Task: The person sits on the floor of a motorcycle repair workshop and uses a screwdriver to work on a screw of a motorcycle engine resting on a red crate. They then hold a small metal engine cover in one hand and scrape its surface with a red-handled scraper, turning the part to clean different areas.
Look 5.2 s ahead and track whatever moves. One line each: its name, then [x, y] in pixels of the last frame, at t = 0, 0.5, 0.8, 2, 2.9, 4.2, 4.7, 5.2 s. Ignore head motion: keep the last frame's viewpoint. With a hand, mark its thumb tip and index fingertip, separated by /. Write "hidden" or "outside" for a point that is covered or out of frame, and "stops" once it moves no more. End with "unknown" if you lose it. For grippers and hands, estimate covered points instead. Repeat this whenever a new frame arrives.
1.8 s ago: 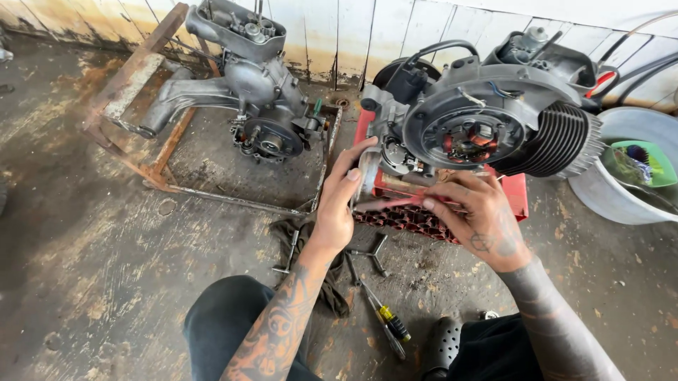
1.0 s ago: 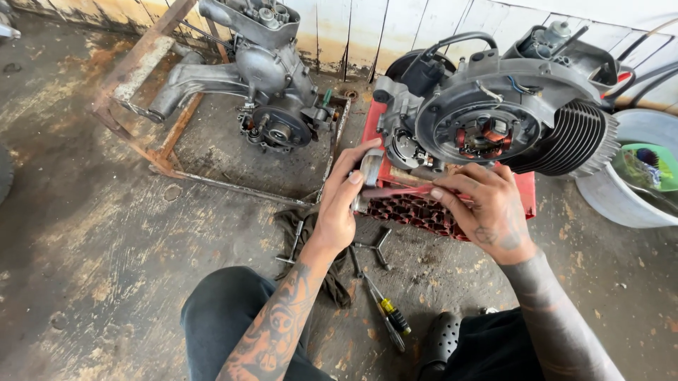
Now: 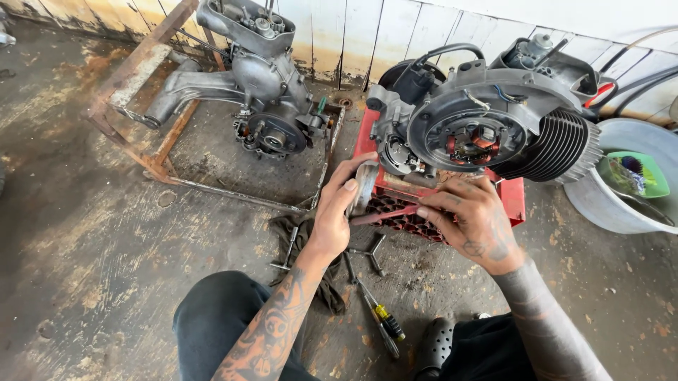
small silver metal engine cover: [364, 187] [365, 189] [365, 189] [378, 196] [375, 214] [377, 207] [367, 195] [361, 194]
red-handled brush-like scraper: [390, 214] [391, 213] [390, 217] [399, 215] [426, 189] [422, 199] [414, 205] [420, 193]
left hand: [360, 182]/[380, 153] [360, 183]/[381, 155] [358, 184]/[380, 156] [375, 188]/[387, 165] [370, 186]/[385, 192] [376, 180]/[398, 182] [357, 178]/[369, 165] [346, 178]/[361, 169]
right hand: [417, 212]/[420, 205] [421, 210]/[421, 204] [419, 213]/[422, 204] [427, 214]/[430, 205] [456, 188]/[458, 178] [447, 202]/[450, 197] [438, 207]/[442, 205] [445, 198]/[455, 192]

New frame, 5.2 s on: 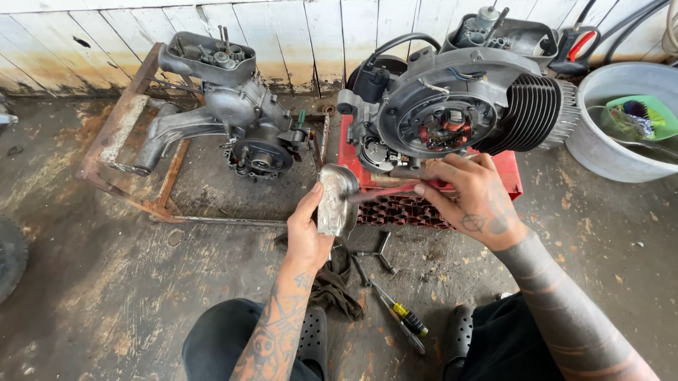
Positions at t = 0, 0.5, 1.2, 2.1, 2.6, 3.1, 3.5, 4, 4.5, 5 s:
small silver metal engine cover: [337, 201] [339, 202] [347, 215] [347, 213] [345, 217] [346, 218] [345, 221] [349, 218] [349, 221] [344, 213]
red-handled brush-like scraper: [389, 190] [375, 220] [385, 208] [368, 231] [376, 202] [357, 229] [365, 210] [362, 229] [376, 192] [385, 192]
left hand: [318, 190]/[334, 177] [320, 190]/[339, 181] [332, 191]/[353, 189] [329, 192]/[360, 187] [326, 195]/[356, 190] [328, 195]/[360, 190] [324, 192]/[360, 188] [328, 192]/[363, 189] [329, 195]/[364, 200] [327, 193]/[359, 194]
right hand: [413, 190]/[424, 182] [399, 212]/[408, 210] [410, 201]/[416, 196] [392, 222]/[396, 217] [401, 199]/[410, 188] [384, 220]/[389, 215] [394, 205]/[399, 197] [388, 220]/[392, 212] [403, 195]/[409, 190] [410, 192]/[417, 184]

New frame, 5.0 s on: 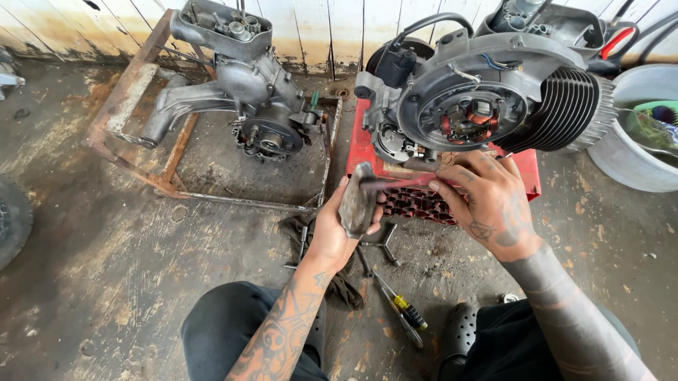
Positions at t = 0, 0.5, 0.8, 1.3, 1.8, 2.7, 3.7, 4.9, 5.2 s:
small silver metal engine cover: [358, 201] [356, 201] [353, 198] [345, 195] [345, 198] [345, 193] [341, 196] [347, 193] [347, 195]
red-handled brush-like scraper: [404, 183] [401, 179] [397, 177] [383, 215] [394, 178] [383, 199] [376, 211] [378, 221] [380, 222]
left hand: [342, 179]/[376, 183] [340, 178]/[372, 185] [336, 176]/[368, 185] [327, 176]/[346, 165] [332, 176]/[358, 178] [364, 204]/[363, 167] [324, 173]/[362, 162] [327, 169]/[357, 180] [331, 171]/[354, 181]
right hand: [431, 185]/[439, 177] [426, 181]/[433, 175] [423, 185]/[432, 180] [417, 218]/[419, 219] [422, 181]/[429, 178] [420, 205]/[420, 198] [410, 211]/[409, 209] [412, 221]/[416, 220] [416, 220]/[417, 221]

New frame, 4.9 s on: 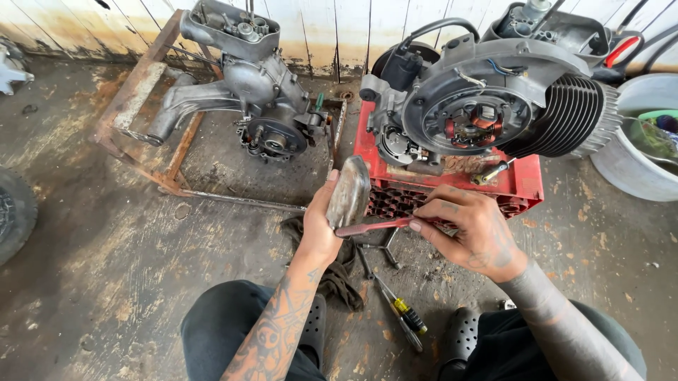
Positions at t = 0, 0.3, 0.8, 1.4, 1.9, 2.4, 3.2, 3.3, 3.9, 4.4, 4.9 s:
small silver metal engine cover: [350, 196] [350, 198] [350, 201] [365, 209] [366, 211] [362, 206] [355, 201] [351, 202] [360, 206] [362, 212] [352, 207]
red-handled brush-like scraper: [380, 224] [383, 226] [388, 221] [402, 215] [421, 177] [414, 187] [393, 222] [405, 190] [391, 208] [398, 197] [400, 199]
left hand: [331, 172]/[360, 183] [334, 174]/[357, 184] [340, 169]/[372, 176] [351, 181]/[376, 196] [358, 185]/[380, 207] [348, 180]/[374, 203] [337, 182]/[363, 183] [338, 185]/[359, 175] [358, 196]/[373, 172] [346, 188]/[379, 202] [337, 174]/[380, 179]
right hand: [414, 225]/[419, 224] [418, 224]/[419, 224] [421, 215]/[424, 216] [431, 211]/[436, 204] [448, 178]/[459, 170] [443, 189]/[453, 183] [421, 215]/[425, 209] [434, 192]/[440, 185] [421, 208]/[425, 199] [431, 200]/[436, 194] [431, 200]/[437, 194]

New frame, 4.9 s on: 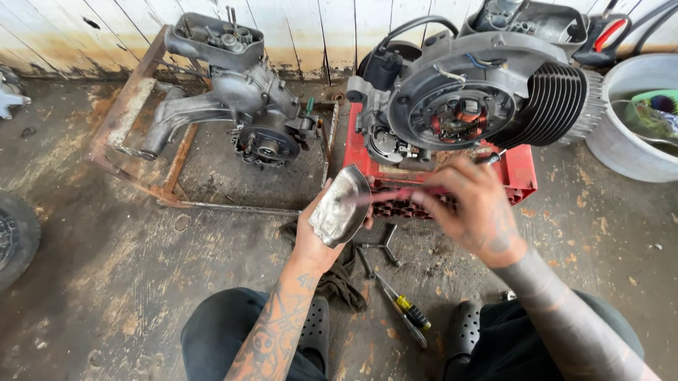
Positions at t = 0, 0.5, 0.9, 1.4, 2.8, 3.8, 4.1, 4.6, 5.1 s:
small silver metal engine cover: [341, 206] [343, 204] [342, 202] [345, 206] [355, 220] [359, 206] [359, 202] [387, 211] [380, 209]
red-handled brush-like scraper: [387, 196] [386, 211] [382, 219] [394, 198] [410, 180] [392, 220] [393, 207] [419, 204] [403, 212]
left hand: [324, 175]/[367, 177] [324, 184]/[354, 181] [322, 182]/[348, 182] [328, 183]/[352, 183] [348, 195]/[378, 196] [340, 183]/[344, 189] [335, 182]/[347, 176] [362, 187]/[378, 185] [361, 198]/[373, 175]
right hand: [417, 195]/[424, 188] [411, 208]/[417, 205] [412, 213]/[416, 213] [421, 202]/[430, 195] [439, 180]/[452, 169] [421, 216]/[426, 208] [424, 208]/[431, 198] [444, 203]/[455, 196] [425, 208]/[434, 202]

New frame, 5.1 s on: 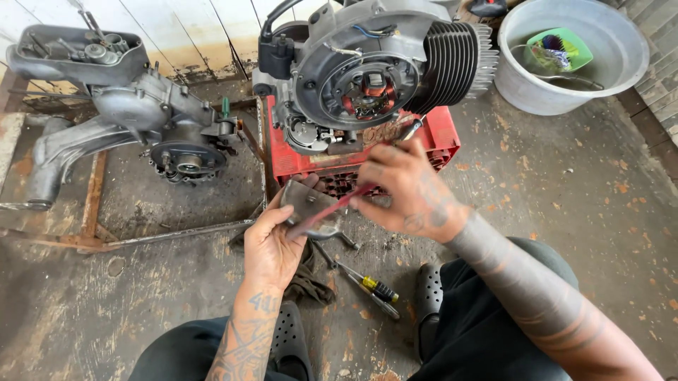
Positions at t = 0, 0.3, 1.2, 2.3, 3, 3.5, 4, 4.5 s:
small silver metal engine cover: [310, 210] [308, 207] [324, 223] [324, 217] [314, 212] [309, 208] [301, 209] [302, 206]
red-handled brush-like scraper: [329, 210] [335, 193] [363, 202] [361, 198] [364, 183] [358, 204] [373, 195] [370, 183]
left hand: [286, 204]/[295, 176] [284, 207]/[287, 175] [298, 231]/[314, 185] [302, 243]/[311, 181] [302, 228]/[307, 179] [278, 211]/[285, 172] [289, 229]/[291, 183] [287, 221]/[288, 192]
right hand: [349, 200]/[357, 192] [359, 191]/[369, 183] [389, 195]/[395, 185] [385, 193]/[398, 185] [388, 178]/[398, 167] [381, 202]/[384, 192] [396, 191]/[400, 181] [390, 179]/[396, 164]

